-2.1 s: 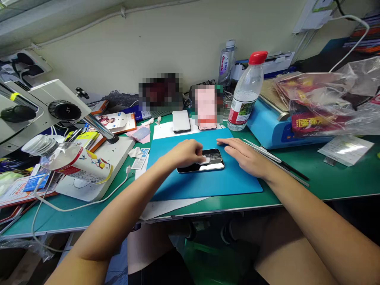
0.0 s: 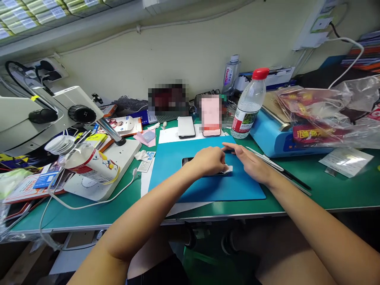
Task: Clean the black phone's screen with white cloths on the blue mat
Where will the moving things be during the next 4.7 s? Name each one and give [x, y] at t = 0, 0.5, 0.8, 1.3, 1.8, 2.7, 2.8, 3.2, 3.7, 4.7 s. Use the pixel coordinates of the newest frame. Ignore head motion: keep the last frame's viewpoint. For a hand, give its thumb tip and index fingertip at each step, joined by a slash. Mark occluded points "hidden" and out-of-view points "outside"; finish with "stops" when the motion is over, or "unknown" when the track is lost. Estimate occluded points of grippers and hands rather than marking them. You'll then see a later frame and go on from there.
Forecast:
white cleaning cloth: [229, 169] [221, 156] [226, 155] [213, 158] [219, 160] [185, 155] [186, 152] [171, 147] [167, 148] [167, 148]
left hand: [226, 168]/[219, 168] [217, 158]/[212, 156] [224, 155]/[220, 153] [215, 156]/[206, 157] [223, 158]/[213, 160] [183, 152]/[179, 156] [182, 149]/[178, 153] [167, 150]/[174, 144] [190, 176]/[184, 143] [187, 175]/[186, 144]
right hand: [236, 147]/[220, 144] [235, 152]/[218, 146] [236, 153]/[221, 145] [241, 147]/[223, 142] [238, 147]/[222, 144] [218, 172]/[214, 149] [213, 171]/[208, 149] [188, 173]/[182, 160] [186, 153]/[182, 158] [182, 157]/[181, 159]

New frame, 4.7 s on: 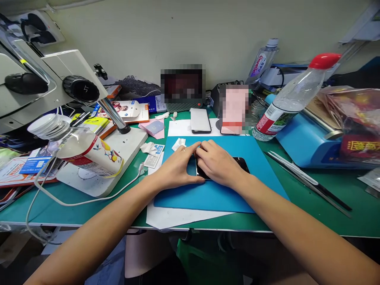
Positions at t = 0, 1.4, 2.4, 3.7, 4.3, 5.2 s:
clear glass screen protector: [221, 168] [222, 168] [223, 168] [224, 168] [219, 153] [216, 145]
left hand: [205, 179]/[206, 143] [206, 178]/[208, 150] [206, 177]/[206, 157] [207, 178]/[204, 162] [206, 169]/[203, 150] [199, 152]/[198, 149]
right hand: [199, 157]/[198, 160] [192, 155]/[196, 158] [192, 157]/[198, 159] [199, 152]/[203, 157] [252, 139]/[233, 141] [244, 134]/[230, 145]

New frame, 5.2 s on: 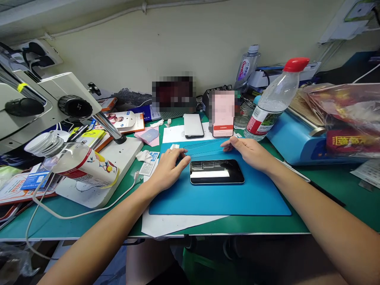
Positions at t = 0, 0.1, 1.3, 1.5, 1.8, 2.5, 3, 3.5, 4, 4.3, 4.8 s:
white cleaning cloth: [175, 147] [175, 147] [176, 158] [183, 162] [191, 165] [206, 163] [201, 169] [249, 168] [230, 166] [197, 165] [231, 165]
left hand: [189, 156]/[189, 153] [189, 157]/[189, 153] [179, 156]/[183, 156] [185, 158]/[189, 159] [184, 159]/[190, 155] [203, 189]/[209, 175] [195, 204]/[202, 179] [252, 206]/[248, 174] [233, 206]/[228, 175] [197, 199]/[198, 174] [230, 195]/[232, 176]
right hand: [229, 136]/[220, 147] [230, 135]/[221, 148] [221, 154]/[220, 140] [224, 149]/[222, 139] [224, 145]/[222, 142] [240, 133]/[224, 140] [245, 135]/[223, 142] [250, 135]/[223, 141] [251, 134]/[224, 141] [245, 134]/[224, 142] [225, 144]/[223, 148]

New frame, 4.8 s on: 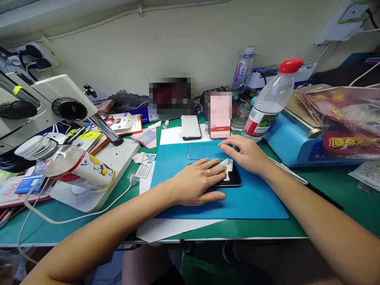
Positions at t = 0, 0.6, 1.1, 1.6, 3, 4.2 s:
white cleaning cloth: [227, 167] [208, 168] [207, 163] [202, 162] [199, 178] [224, 176]
left hand: [226, 198]/[229, 178] [201, 165]/[210, 165] [210, 170]/[209, 153] [196, 155]/[202, 152] [215, 213]/[210, 171] [242, 218]/[234, 170]
right hand: [221, 146]/[219, 150] [211, 168]/[209, 169] [213, 159]/[213, 160] [212, 161]/[206, 155] [227, 155]/[212, 158] [241, 142]/[220, 151]

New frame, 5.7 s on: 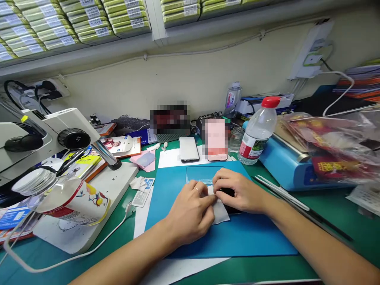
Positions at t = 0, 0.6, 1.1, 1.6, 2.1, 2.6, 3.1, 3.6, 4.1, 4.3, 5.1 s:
white cleaning cloth: [218, 207] [216, 209] [220, 210] [219, 209] [223, 209] [210, 208] [200, 200] [215, 208] [220, 195] [211, 194] [200, 212]
left hand: [211, 205]/[216, 206] [205, 205]/[212, 207] [208, 208]/[214, 211] [214, 207]/[213, 208] [215, 205]/[213, 201] [196, 187]/[198, 188] [183, 178]/[185, 183] [181, 176]/[185, 181] [186, 181]/[192, 182] [186, 179]/[193, 181] [183, 176]/[191, 178]
right hand: [215, 192]/[217, 199] [220, 194]/[214, 205] [221, 192]/[223, 205] [216, 194]/[216, 205] [213, 194]/[209, 195] [207, 206]/[197, 194] [188, 258]/[187, 199] [200, 260]/[198, 204] [204, 230]/[207, 188] [187, 230]/[198, 188] [177, 271]/[187, 208]

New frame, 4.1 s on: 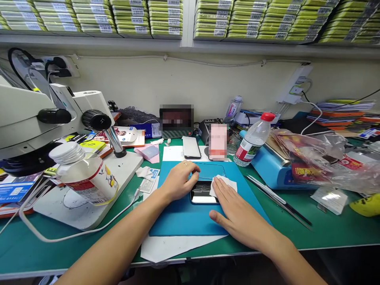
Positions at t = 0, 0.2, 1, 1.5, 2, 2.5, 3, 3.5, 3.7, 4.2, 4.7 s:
white cleaning cloth: [223, 186] [216, 184] [207, 198] [231, 196] [228, 189] [200, 184] [221, 198] [228, 190] [212, 186] [197, 187] [226, 199]
left hand: [197, 171]/[201, 173] [197, 170]/[202, 172] [195, 168]/[200, 170] [196, 168]/[201, 171] [195, 167]/[200, 170] [190, 162]/[195, 165] [193, 164]/[197, 168] [194, 164]/[199, 168] [194, 164]/[199, 168] [191, 160]/[196, 167] [196, 167]/[198, 172]
right hand: [209, 212]/[211, 181] [196, 211]/[203, 180] [188, 241]/[194, 195] [209, 226]/[218, 191] [204, 213]/[217, 183] [176, 216]/[187, 178] [206, 229]/[209, 194] [206, 209]/[216, 183] [188, 212]/[198, 182] [174, 219]/[179, 181] [208, 229]/[212, 194]

